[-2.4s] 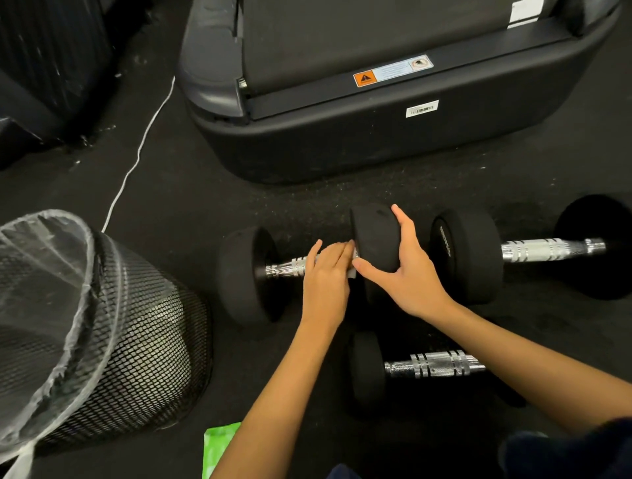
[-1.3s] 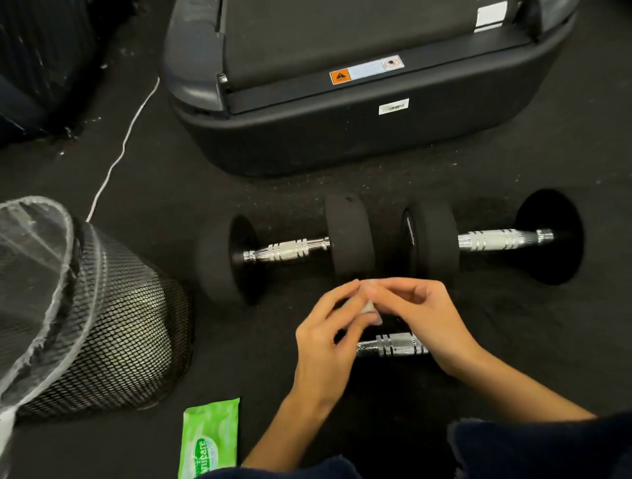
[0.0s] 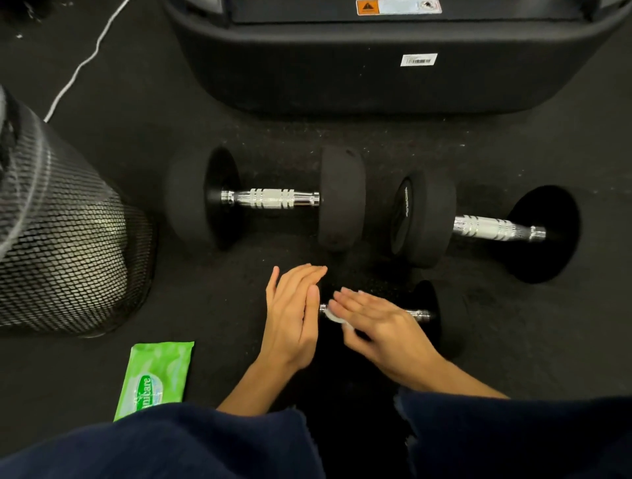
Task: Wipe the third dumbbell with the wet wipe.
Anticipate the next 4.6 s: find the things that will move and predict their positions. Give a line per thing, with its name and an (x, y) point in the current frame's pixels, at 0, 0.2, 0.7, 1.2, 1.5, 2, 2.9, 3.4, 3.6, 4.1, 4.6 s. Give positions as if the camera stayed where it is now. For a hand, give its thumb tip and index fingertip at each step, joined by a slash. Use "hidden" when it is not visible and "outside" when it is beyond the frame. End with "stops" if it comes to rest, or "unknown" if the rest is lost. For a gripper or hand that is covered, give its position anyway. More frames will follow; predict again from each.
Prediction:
right hand: (343, 325)/(328, 301) (347, 338)/(330, 315) (333, 318)/(323, 303) (330, 321)/(323, 299) (331, 321)/(319, 304) (339, 309)/(333, 292) (324, 315)/(316, 297) (328, 306)/(320, 296) (327, 297)/(323, 296) (333, 311)/(323, 301) (331, 311)/(324, 307)

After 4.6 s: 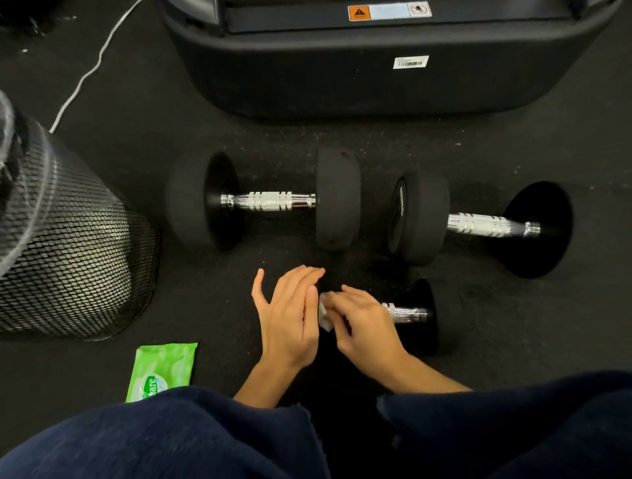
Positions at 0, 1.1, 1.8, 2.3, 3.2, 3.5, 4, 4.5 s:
white wet wipe: (325, 313) (330, 317) (344, 319) (388, 292) (408, 303) (413, 306) (417, 312) (416, 312)
left hand: (307, 284)/(322, 270) (307, 285)/(322, 270) (308, 284)/(322, 269) (328, 265)/(342, 256) (405, 328)/(412, 300) (409, 326)/(419, 293) (413, 320)/(418, 303) (410, 313)/(415, 300)
right hand: (330, 310)/(322, 306) (341, 330)/(322, 318) (355, 330)/(335, 313) (407, 272)/(372, 286) (435, 296)/(448, 273) (435, 294)/(445, 274) (439, 293)/(442, 276) (439, 291)/(442, 276)

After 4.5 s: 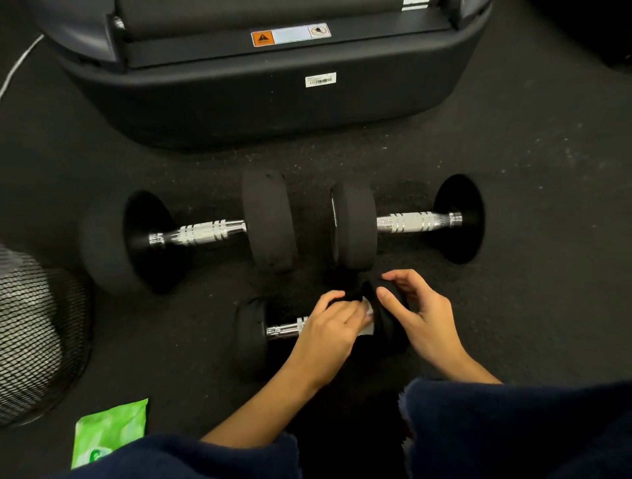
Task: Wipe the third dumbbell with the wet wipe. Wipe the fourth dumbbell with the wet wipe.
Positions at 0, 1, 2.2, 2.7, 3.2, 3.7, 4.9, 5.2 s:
white wet wipe: (366, 318) (367, 321) (368, 314) (358, 319) (369, 316) (359, 318) (407, 210) (387, 216)
left hand: (361, 320)/(364, 305) (366, 319)/(364, 307) (359, 324)/(367, 311) (348, 330)/(358, 315) (361, 325)/(367, 310) (350, 335)/(363, 315) (387, 224)/(373, 157) (376, 232)/(356, 186)
right hand: (381, 294)/(383, 278) (380, 292)/(382, 280) (382, 291)/(383, 280) (383, 295)/(384, 282) (382, 295)/(385, 283) (384, 299)/(385, 284) (404, 218)/(398, 193) (393, 236)/(384, 203)

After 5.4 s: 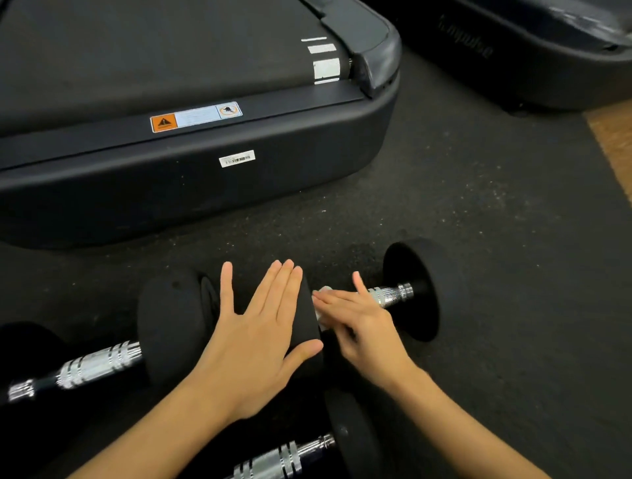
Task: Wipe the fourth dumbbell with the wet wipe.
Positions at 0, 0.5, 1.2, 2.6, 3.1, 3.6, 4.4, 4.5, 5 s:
white wet wipe: (323, 306) (326, 306) (323, 319) (320, 318) (326, 313) (326, 313) (324, 307) (331, 313) (323, 311)
right hand: (329, 320)/(311, 298) (333, 317)/(323, 302) (322, 315)/(310, 297) (330, 314)/(317, 301) (342, 313)/(326, 306) (339, 324)/(323, 316) (334, 324)/(316, 316) (347, 323)/(328, 315) (330, 322)/(313, 306)

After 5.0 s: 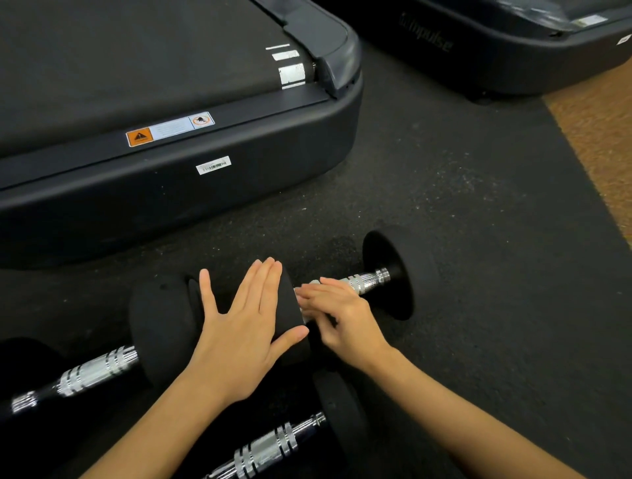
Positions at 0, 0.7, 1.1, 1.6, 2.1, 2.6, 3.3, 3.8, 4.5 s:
white wet wipe: (307, 301) (359, 282) (356, 282) (350, 288) (364, 291) (374, 288) (354, 292) (350, 284) (317, 299)
right hand: (315, 311)/(297, 298) (335, 306)/(358, 265) (337, 301)/(365, 261) (333, 298)/(355, 270) (340, 286)/(360, 278) (375, 310)/(369, 278) (342, 311)/(356, 281) (340, 303)/(346, 271) (319, 316)/(305, 291)

